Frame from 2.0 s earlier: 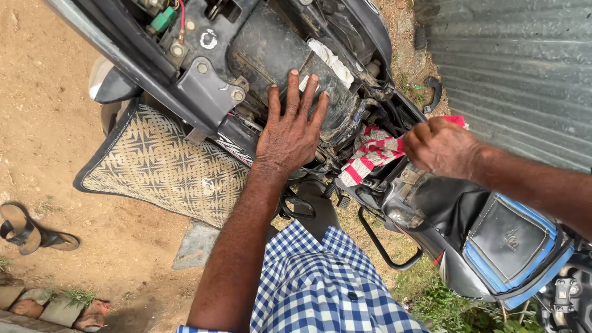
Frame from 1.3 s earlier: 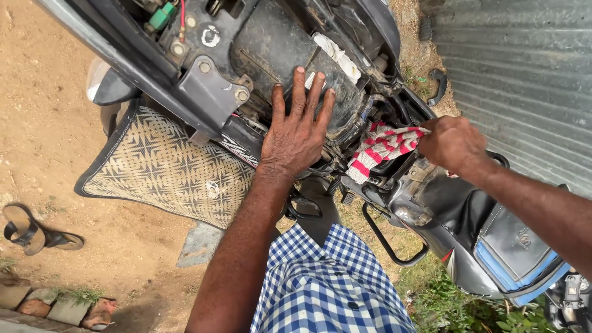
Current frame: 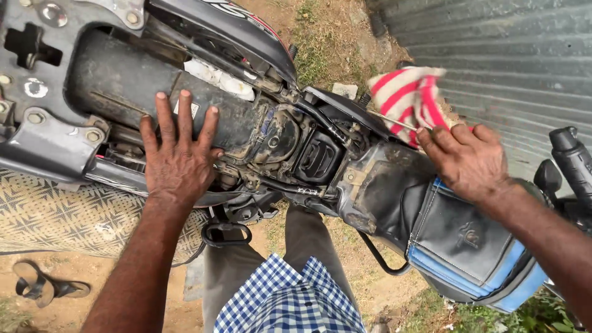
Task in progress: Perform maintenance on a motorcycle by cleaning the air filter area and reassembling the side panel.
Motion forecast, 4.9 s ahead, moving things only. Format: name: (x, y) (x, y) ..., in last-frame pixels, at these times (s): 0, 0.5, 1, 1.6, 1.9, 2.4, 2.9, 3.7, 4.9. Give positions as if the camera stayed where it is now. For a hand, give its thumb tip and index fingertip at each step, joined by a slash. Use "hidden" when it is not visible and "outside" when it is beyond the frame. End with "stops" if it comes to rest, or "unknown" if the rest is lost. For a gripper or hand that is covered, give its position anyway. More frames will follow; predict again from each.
red and white striped cloth: (409, 100) (403, 136) (413, 105) (399, 118) (384, 135) (395, 137) (379, 130) (375, 119) (370, 167)
green-handled screwdriver: (407, 127) (409, 146) (402, 135) (406, 135) (408, 135) (412, 135) (384, 145) hidden hidden
left hand: (222, 151)/(214, 111) (223, 146)/(214, 107) (227, 147)/(218, 104) (220, 145)/(210, 103) (220, 145)/(210, 104) (217, 148)/(208, 107) (216, 147)/(206, 105) (215, 147)/(205, 107) (202, 152)/(214, 124)
right hand: (444, 148)/(430, 125) (440, 164)/(423, 149) (436, 154)/(419, 143) (425, 168)/(404, 159) (430, 158)/(410, 149) (438, 155)/(427, 140) (407, 156)/(398, 146) (374, 160)/(384, 147) (376, 173)/(387, 166)

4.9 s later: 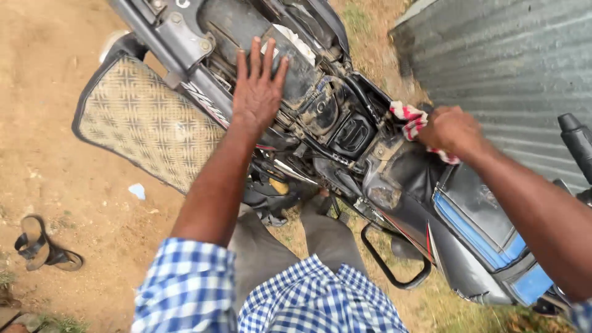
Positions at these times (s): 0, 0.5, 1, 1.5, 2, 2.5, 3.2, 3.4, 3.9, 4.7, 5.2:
red and white striped cloth: (413, 122) (296, 278) (184, 269) (205, 246) (206, 245) (85, 325) outside outside outside (211, 311) outside
green-handled screwdriver: hidden (289, 284) hidden hidden hidden hidden hidden hidden outside (183, 313) outside
dusty black rubber cover with cutout: hidden (251, 205) (251, 205) (251, 205) (239, 223) (146, 325) outside outside outside (328, 284) outside
left hand: (268, 84)/(287, 54) (304, 276)/(327, 277) (195, 262)/(207, 261) (215, 245)/(221, 247) (210, 244)/(214, 243) outside/(126, 299) outside outside outside outside/(214, 297) outside/(290, 311)
right hand: (419, 125)/(429, 124) (315, 318)/(337, 281) (271, 272)/(269, 267) (265, 180)/(272, 166) (242, 219)/(242, 218) outside outside outside outside (374, 302)/(382, 271) outside

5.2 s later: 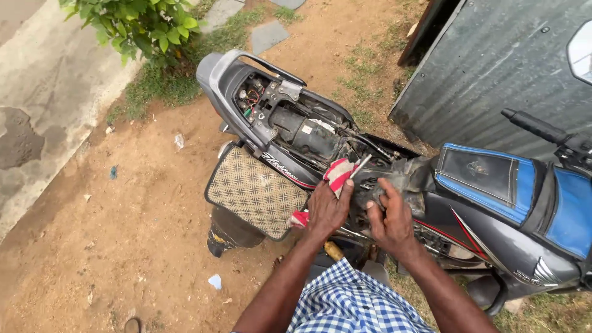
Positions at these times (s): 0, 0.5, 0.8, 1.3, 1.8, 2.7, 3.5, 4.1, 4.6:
red and white striped cloth: (333, 180) (314, 195) (284, 222) (334, 171) (332, 148) (337, 137) (332, 131) (338, 129) (356, 147)
green-handled screwdriver: (355, 172) (308, 177) (285, 204) (330, 162) (337, 143) (343, 124) (336, 122) (353, 126) (373, 141)
dusty black rubber cover with cutout: (372, 192) (371, 203) (395, 161) (371, 167) (367, 152) (364, 139) (383, 154) (375, 152) (382, 146)
left hand: (348, 176)/(346, 174) (307, 188)/(309, 193) (302, 220)/(293, 210) (350, 168)/(339, 164) (346, 150)/(340, 156) (351, 137)/(344, 142) (340, 134)/(335, 139) (351, 138)/(341, 142) (372, 156)/(364, 157)
right hand: (370, 205)/(379, 179) (388, 202)/(398, 181) (417, 175)/(411, 173) (406, 174)/(390, 180) (392, 140)/(389, 137) (358, 121)/(349, 117) (390, 156)/(401, 154) (382, 151)/(389, 149) (387, 150)/(397, 137)

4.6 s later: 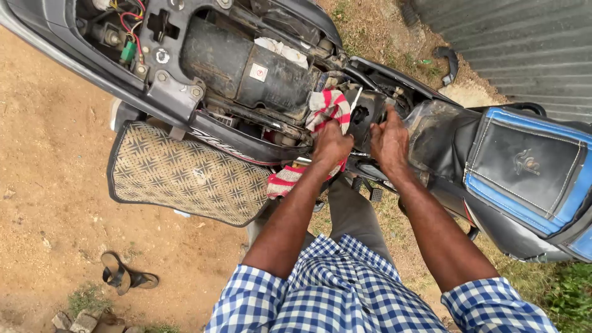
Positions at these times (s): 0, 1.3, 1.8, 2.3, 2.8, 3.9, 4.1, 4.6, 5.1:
red and white striped cloth: (326, 118) (331, 114) (331, 111) (331, 117) (338, 113) (332, 204) (320, 199) (309, 195) (301, 196)
green-handled screwdriver: (352, 107) (355, 105) (358, 102) (352, 105) (362, 109) (332, 205) (328, 202) (317, 195) (306, 188)
dusty black rubber cover with cutout: (365, 116) (366, 115) (361, 116) (362, 123) (366, 117) (356, 109) (371, 108) (350, 86) (349, 103)
left hand: (350, 138)/(339, 134) (347, 137)/(338, 126) (346, 131)/(342, 128) (345, 131)/(345, 129) (349, 145)/(343, 137) (330, 225)/(323, 221) (317, 221)/(314, 219) (312, 214)/(310, 212) (307, 208)/(300, 207)
right hand: (372, 123)/(389, 100) (377, 116)/(393, 99) (369, 108)/(380, 91) (366, 108)/(362, 92) (367, 106)/(368, 96) (383, 106)/(391, 79) (407, 88)/(408, 56) (346, 102)/(323, 105) (376, 120)/(389, 103)

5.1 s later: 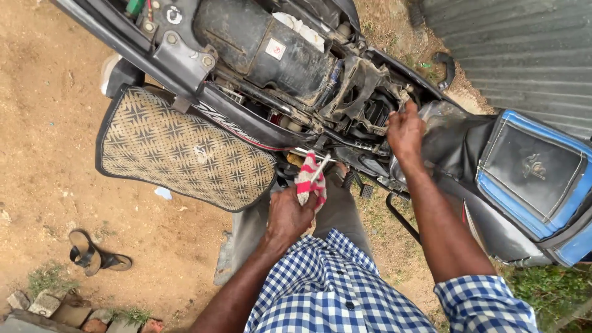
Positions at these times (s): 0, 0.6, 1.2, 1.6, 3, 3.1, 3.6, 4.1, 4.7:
red and white striped cloth: (311, 181) (324, 70) (358, 73) (350, 78) (334, 70) (333, 71) (335, 73) (328, 77) (333, 69)
green-handled screwdriver: (317, 174) (349, 60) (373, 30) (384, 83) (372, 79) (372, 77) (375, 76) (366, 84) (364, 76)
dusty black rubber cover with cutout: (365, 97) (368, 96) (422, 81) (390, 102) (379, 95) (378, 96) (379, 98) (373, 104) (359, 107)
left hand: (316, 195)/(308, 193) (332, 89)/(324, 82) (380, 76)/(362, 74) (367, 106)/(350, 96) (346, 94)/(345, 88) (350, 86)/(349, 86) (349, 88)/(349, 86) (349, 87)/(348, 84) (339, 83)/(337, 87)
right hand: (391, 118)/(405, 103) (392, 111)/(394, 103) (451, 102)/(448, 85) (400, 124)/(413, 107) (391, 108)/(389, 80) (392, 107)/(393, 78) (392, 105)/(390, 83) (375, 84)/(380, 80) (368, 89)/(373, 83)

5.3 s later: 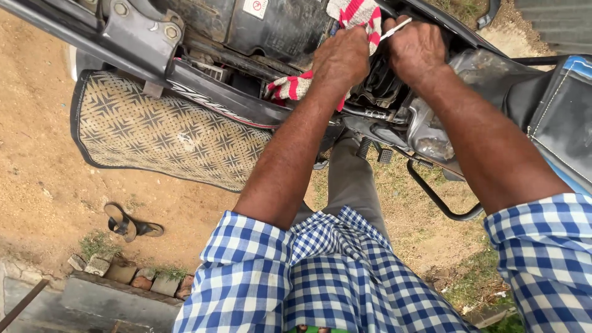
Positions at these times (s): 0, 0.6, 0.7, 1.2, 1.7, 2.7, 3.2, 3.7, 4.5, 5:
red and white striped cloth: (352, 23) (355, 12) (357, 10) (351, 5) (353, 7) (356, 6) outside (357, 10) (354, 8) (357, 5)
green-handled screwdriver: (391, 32) (395, 19) (396, 20) (392, 18) (393, 20) (397, 20) (398, 13) (396, 26) (393, 22) (393, 20)
dusty black rubber cover with cutout: (379, 79) (388, 59) (387, 59) (385, 52) (387, 54) (392, 61) stops
right hand: (403, 41)/(395, 28) (380, 94)/(363, 94) (380, 95)/(366, 95) (374, 87)/(373, 89) (372, 96)/(367, 92) (413, 82)/(425, 71) (395, 93)/(405, 78) (416, 55)/(414, 48) (421, 61)/(410, 35) (396, 37)/(423, 12)

